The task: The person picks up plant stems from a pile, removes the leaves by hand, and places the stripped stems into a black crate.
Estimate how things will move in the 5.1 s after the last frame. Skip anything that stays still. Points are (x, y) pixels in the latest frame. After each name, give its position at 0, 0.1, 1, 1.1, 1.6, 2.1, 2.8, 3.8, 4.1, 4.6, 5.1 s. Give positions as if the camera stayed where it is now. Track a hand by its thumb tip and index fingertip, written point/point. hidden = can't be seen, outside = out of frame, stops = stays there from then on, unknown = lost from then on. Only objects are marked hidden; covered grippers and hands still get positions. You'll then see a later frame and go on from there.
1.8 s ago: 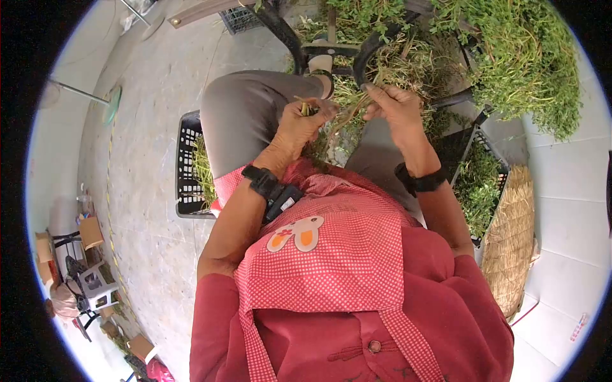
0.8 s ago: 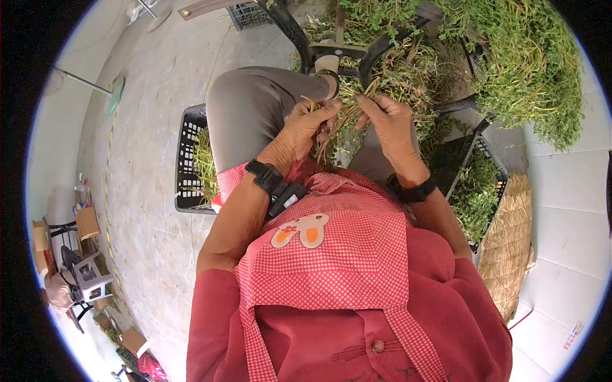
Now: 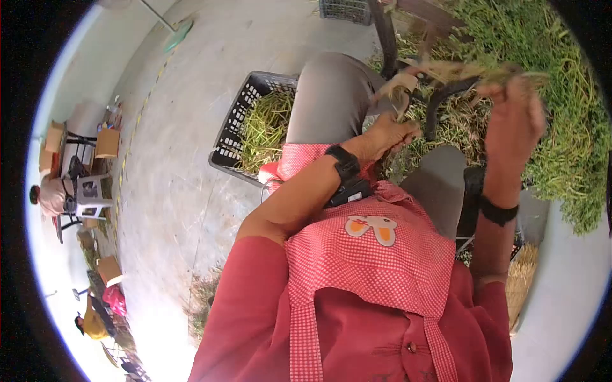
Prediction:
bunch of leafy green plant stems: (402, 138) (397, 139) (400, 144) (399, 143) (396, 146) (403, 135) (403, 134) (402, 145) (401, 146) (410, 142) (415, 117)
bare branched plant stem: (454, 70) (447, 24) hidden hidden hidden hidden hidden hidden hidden hidden hidden
left hand: (418, 126)/(415, 134) (421, 131)/(415, 136) (419, 123)/(422, 117) (418, 118)/(422, 117) (404, 100)/(416, 110) (397, 89)/(417, 101) (407, 99)/(423, 107) (418, 108)/(433, 117) (423, 113)/(434, 122) (435, 108)/(436, 126) (447, 96)/(438, 102)
right hand: (515, 78)/(504, 68) (526, 37)/(510, 28) (418, 133)/(413, 129) (418, 133)/(413, 128) (382, 54)/(386, 34) (401, 146)/(401, 143) (429, 132)/(432, 122) (426, 126)/(416, 121) (413, 132)/(407, 129) (439, 120)/(433, 122) (449, 95)/(443, 98)

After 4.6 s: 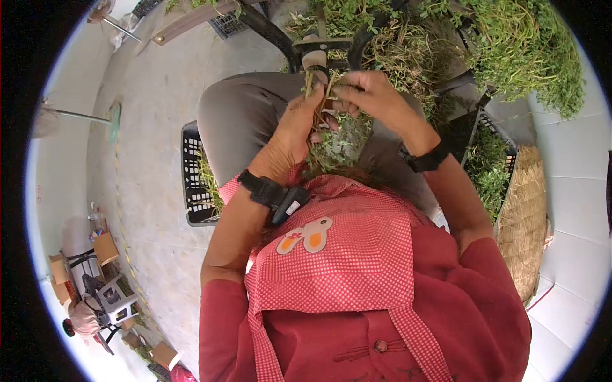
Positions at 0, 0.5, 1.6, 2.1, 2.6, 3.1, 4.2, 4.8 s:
bunch of leafy green plant stems: (318, 129) (300, 107) (329, 78) (343, 81) (331, 82) (342, 84) (346, 83) (338, 79)
left hand: (321, 83)/(337, 97) (321, 65)/(315, 77) (347, 44)/(353, 51) (361, 50)/(364, 55) (315, 39)/(328, 51) (328, 50)/(339, 62) (324, 49)/(338, 63) (322, 53)/(334, 64)
right hand: (335, 90)/(335, 94) (326, 61)/(325, 66) (347, 60)/(349, 69) (364, 64)/(361, 64) (391, 65)/(384, 71) (361, 72)/(352, 74) (384, 62)/(376, 61) (347, 88)/(350, 81)

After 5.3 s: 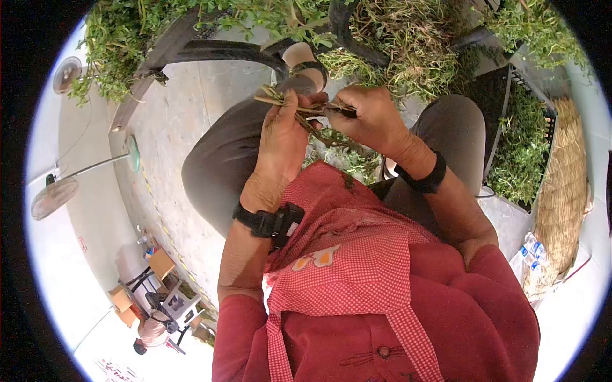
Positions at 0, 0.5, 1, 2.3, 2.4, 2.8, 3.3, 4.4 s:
bunch of leafy green plant stems: (311, 119) (308, 116) (309, 114) (311, 132) (312, 133) (311, 139) (311, 136) (307, 139)
left hand: (290, 91)/(305, 102) (278, 90)/(299, 98) (284, 91)/(302, 99) (265, 94)/(284, 102) (265, 93)/(284, 103) (268, 93)/(289, 105) (276, 91)/(294, 106) (251, 92)/(271, 110)
right hand: (329, 118)/(337, 107) (333, 109)/(333, 109) (323, 125)/(328, 114) (341, 128)/(332, 117) (340, 138)/(328, 124) (333, 144)/(331, 133) (327, 133)/(333, 125) (349, 95)/(352, 89)

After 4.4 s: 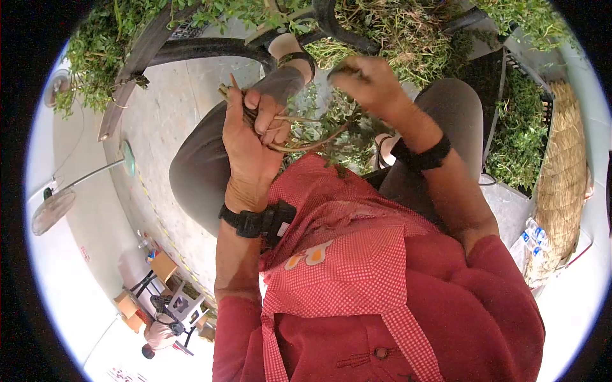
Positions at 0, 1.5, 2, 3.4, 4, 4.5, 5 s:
left hand: (230, 87)/(252, 104) (230, 86)/(251, 113) (228, 86)/(247, 115) (217, 92)/(241, 116) (220, 90)/(243, 125) stops
right hand: (336, 83)/(338, 77) (327, 107)/(323, 109) (328, 133)/(326, 122) (339, 80)/(333, 83) (319, 116)/(315, 107) (327, 94)/(331, 93) (323, 123)/(320, 122)

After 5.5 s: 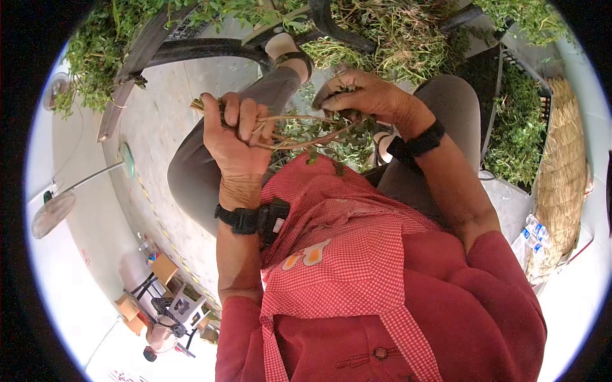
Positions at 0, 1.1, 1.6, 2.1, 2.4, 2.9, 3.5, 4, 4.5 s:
bunch of leafy green plant stems: (285, 131) (286, 130) (286, 132) (282, 127) (279, 125) (269, 124) (275, 125) stops
left hand: (205, 93)/(230, 121) (208, 93)/(234, 125) (216, 91)/(240, 124) (205, 96)/(231, 128) (204, 98)/(227, 127) (190, 106)/(212, 130) (190, 103)/(216, 131) (195, 103)/(218, 133) (209, 99)/(229, 130)
right hand: (325, 102)/(318, 106) (309, 117)/(307, 117) (305, 142)/(313, 133) (322, 87)/(330, 83) (320, 90)/(325, 98) (351, 59)/(346, 57) (512, 79)/(514, 67) (340, 121)/(329, 109) (326, 103)/(333, 99)

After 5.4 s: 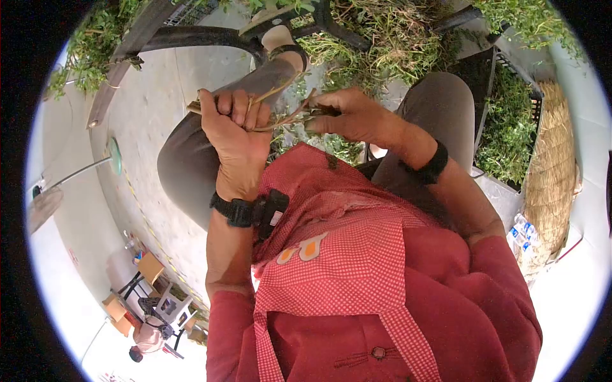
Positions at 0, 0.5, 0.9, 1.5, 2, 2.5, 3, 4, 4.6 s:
left hand: (203, 89)/(223, 114) (217, 83)/(237, 111) (209, 83)/(226, 113) (208, 81)/(228, 113) (205, 85)/(223, 114) (211, 84)/(229, 114) (199, 89)/(220, 115) (194, 91)/(217, 113) (194, 92)/(219, 113)
right hand: (310, 125)/(309, 116) (310, 110)/(317, 108) (365, 51)/(359, 56) (329, 131)/(326, 135) (331, 117)/(327, 126) (343, 102)/(348, 98) (341, 126)/(337, 132) (348, 117)/(346, 112) (334, 96)/(339, 101)

